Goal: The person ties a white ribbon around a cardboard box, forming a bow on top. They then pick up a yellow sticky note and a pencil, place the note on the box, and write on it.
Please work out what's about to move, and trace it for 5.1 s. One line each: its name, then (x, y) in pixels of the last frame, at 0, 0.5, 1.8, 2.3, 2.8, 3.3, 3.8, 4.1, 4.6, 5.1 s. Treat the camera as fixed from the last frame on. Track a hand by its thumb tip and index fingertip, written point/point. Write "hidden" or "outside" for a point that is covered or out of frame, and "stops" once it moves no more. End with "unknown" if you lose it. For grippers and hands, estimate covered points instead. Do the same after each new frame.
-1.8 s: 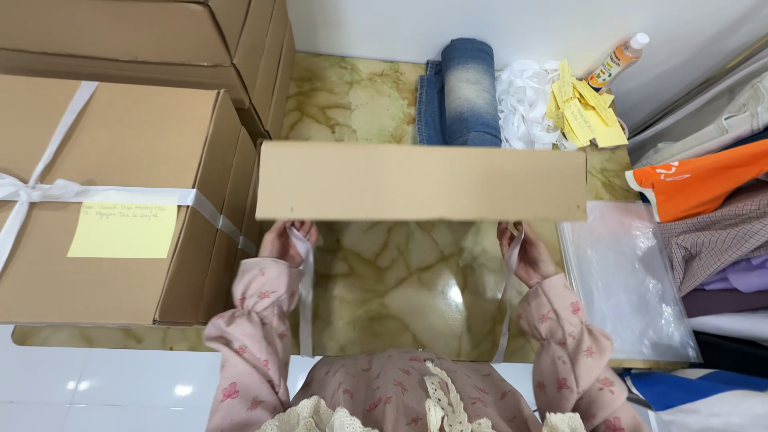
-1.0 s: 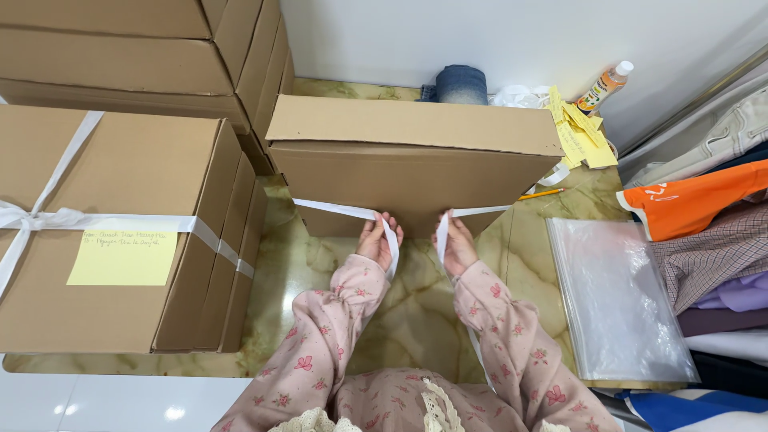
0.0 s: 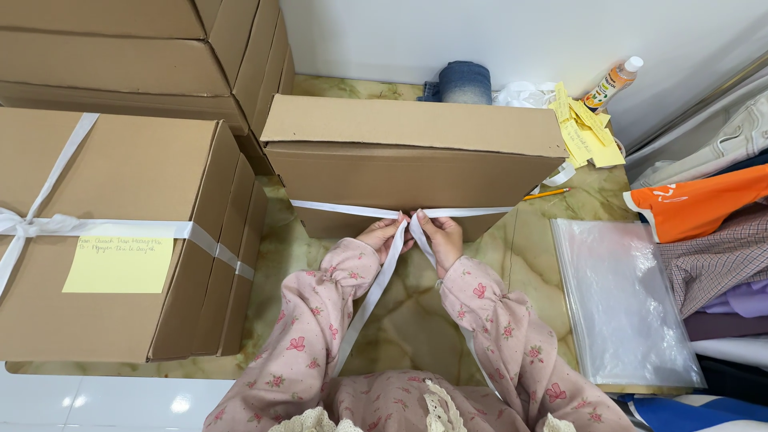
white ribbon: (404, 218) (409, 221) (415, 207) (414, 202) (416, 205) (415, 201) (412, 206) (418, 205) (426, 202) (428, 201)
left hand: (405, 214)/(411, 219) (406, 218)/(412, 224) (420, 200)/(409, 206) (416, 198)/(406, 204) (420, 198)/(411, 204) (418, 200)/(408, 206) (338, 205)/(333, 219) (387, 216)/(378, 222) (424, 214)/(418, 208) (423, 207)/(402, 195)
right hand: (415, 208)/(415, 210) (419, 210)/(418, 217) (447, 238)/(448, 237) (562, 277)/(579, 254) (420, 213)/(418, 208) (418, 200)/(418, 209) (421, 202)/(425, 208) (422, 200)/(425, 207) (426, 198)/(429, 207) (434, 196)/(439, 205)

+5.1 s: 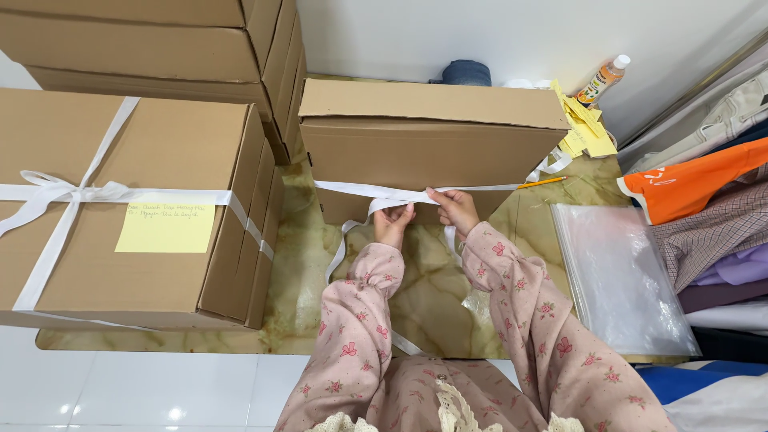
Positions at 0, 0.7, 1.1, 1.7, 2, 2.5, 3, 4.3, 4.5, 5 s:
left hand: (415, 202)/(395, 192) (397, 204)/(395, 202) (407, 195)/(401, 186) (438, 133)/(431, 133) (436, 75)/(430, 75) (444, 82)/(440, 82) (434, 79)/(433, 96) (443, 96)/(446, 72) (442, 94)/(443, 72) (453, 149)/(439, 82)
right hand: (426, 191)/(430, 200) (418, 189)/(422, 198) (417, 188)/(419, 198) (421, 190)/(412, 203) (418, 194)/(410, 204) (416, 200)/(409, 206) (414, 206)/(407, 212) (412, 218)/(421, 218) (413, 210)/(416, 212) (419, 231)/(426, 233)

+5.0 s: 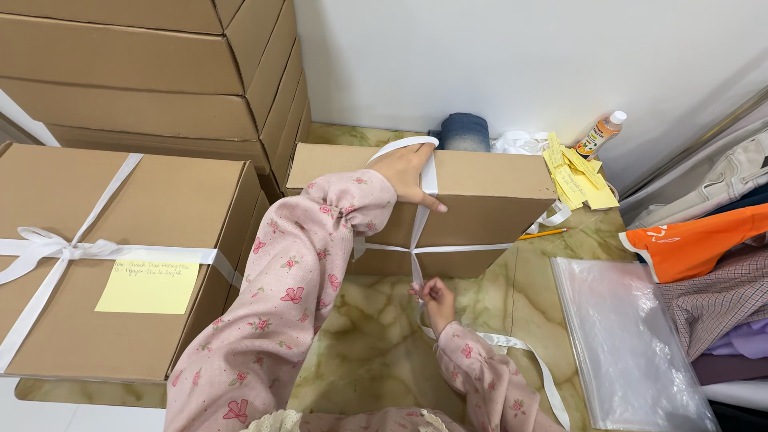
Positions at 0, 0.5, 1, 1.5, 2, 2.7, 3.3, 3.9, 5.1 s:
brown cardboard box: (420, 208) (415, 197) (452, 173) (443, 179) (447, 219) (418, 273) (415, 309) stops
white ribbon: (412, 250) (422, 244) (429, 235) (420, 239) (408, 282) (402, 247) (410, 315) (417, 305) (420, 299)
left hand: (443, 215)/(431, 148) (430, 205)/(410, 136) (373, 199)/(358, 145) (362, 211)/(347, 159) (361, 253)/(363, 168) (390, 317)/(418, 254) (415, 403)/(427, 340) (412, 338)/(418, 318) (405, 247)/(399, 243)
right hand: (416, 285)/(423, 288) (445, 286)/(442, 280) (525, 253)/(515, 249) (497, 259)/(491, 256) (482, 253)/(477, 247) (447, 207)/(444, 205) (426, 229)/(428, 227) (421, 261)/(420, 256) (426, 293)/(422, 289)

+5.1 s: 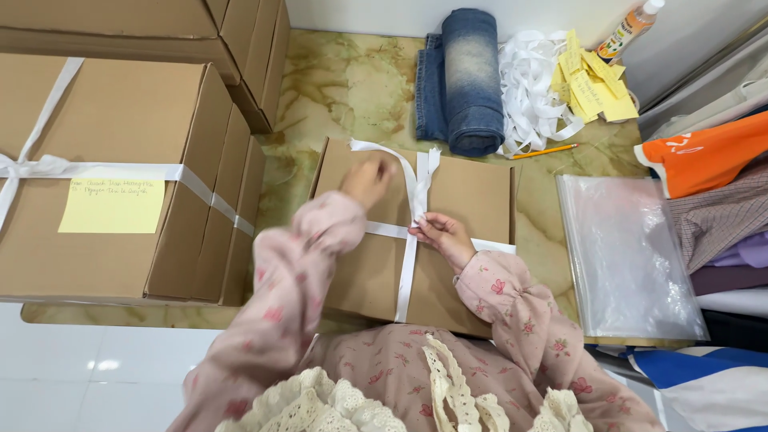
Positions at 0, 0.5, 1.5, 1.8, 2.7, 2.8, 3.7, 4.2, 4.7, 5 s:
left hand: (397, 173)/(391, 169) (409, 286)/(405, 292) (415, 222)/(420, 216) (421, 201)/(425, 211) (423, 212)/(422, 214) (424, 213)/(423, 215) (417, 209)/(422, 212) (424, 220)/(420, 213) (426, 221)/(422, 214) (417, 217)/(415, 213)
right hand: (420, 221)/(417, 217) (424, 219)/(421, 216) (423, 236)/(423, 236) (404, 259)/(406, 261) (427, 211)/(400, 230) (429, 210)/(396, 230) (416, 237)/(419, 239) (479, 248)/(485, 244) (441, 226)/(444, 214) (427, 225)/(431, 230)

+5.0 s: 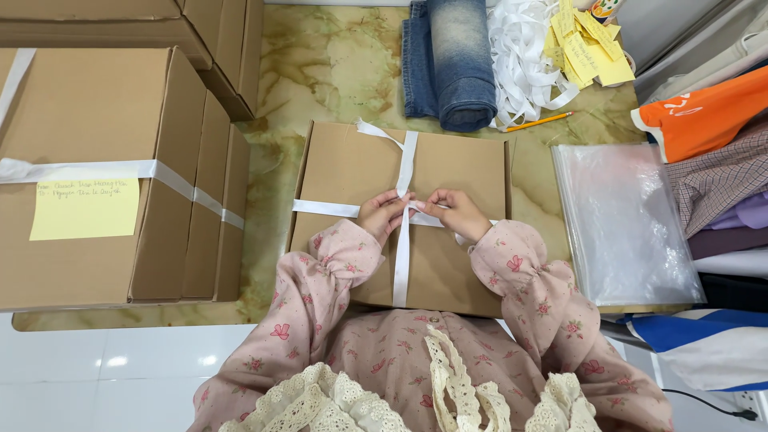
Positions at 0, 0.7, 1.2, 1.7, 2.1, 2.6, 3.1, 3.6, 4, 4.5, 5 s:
left hand: (410, 196)/(408, 191) (388, 193)/(380, 188) (380, 195)/(377, 189) (355, 206)/(354, 199) (336, 199)/(338, 199) (306, 182)/(266, 171) (390, 222)/(385, 216) (403, 222)/(405, 212) (375, 220)/(373, 215) (370, 251)/(350, 255) (379, 229)/(369, 232)
right hand: (420, 203)/(425, 207) (424, 215)/(429, 218) (430, 211)/(433, 215) (431, 220)/(425, 200) (422, 227)/(409, 219) (420, 228)/(405, 227) (423, 229)/(405, 227) (424, 229)/(412, 229) (424, 228)/(409, 227) stops

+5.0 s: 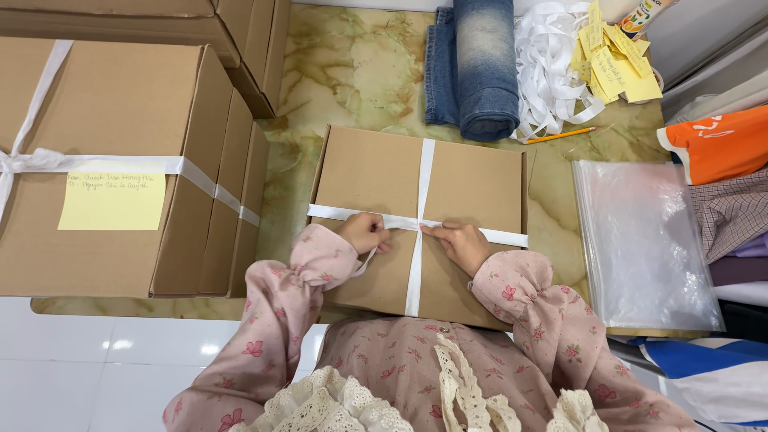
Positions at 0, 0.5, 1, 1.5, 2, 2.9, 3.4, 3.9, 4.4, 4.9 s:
left hand: (393, 236)/(383, 238) (400, 221)/(406, 222) (403, 215)/(403, 212) (402, 184)/(403, 189) (415, 189)/(408, 182) (410, 206)/(410, 189) (410, 203)/(412, 203) (407, 236)/(396, 236) (421, 203)/(407, 205) (412, 220)/(394, 206)

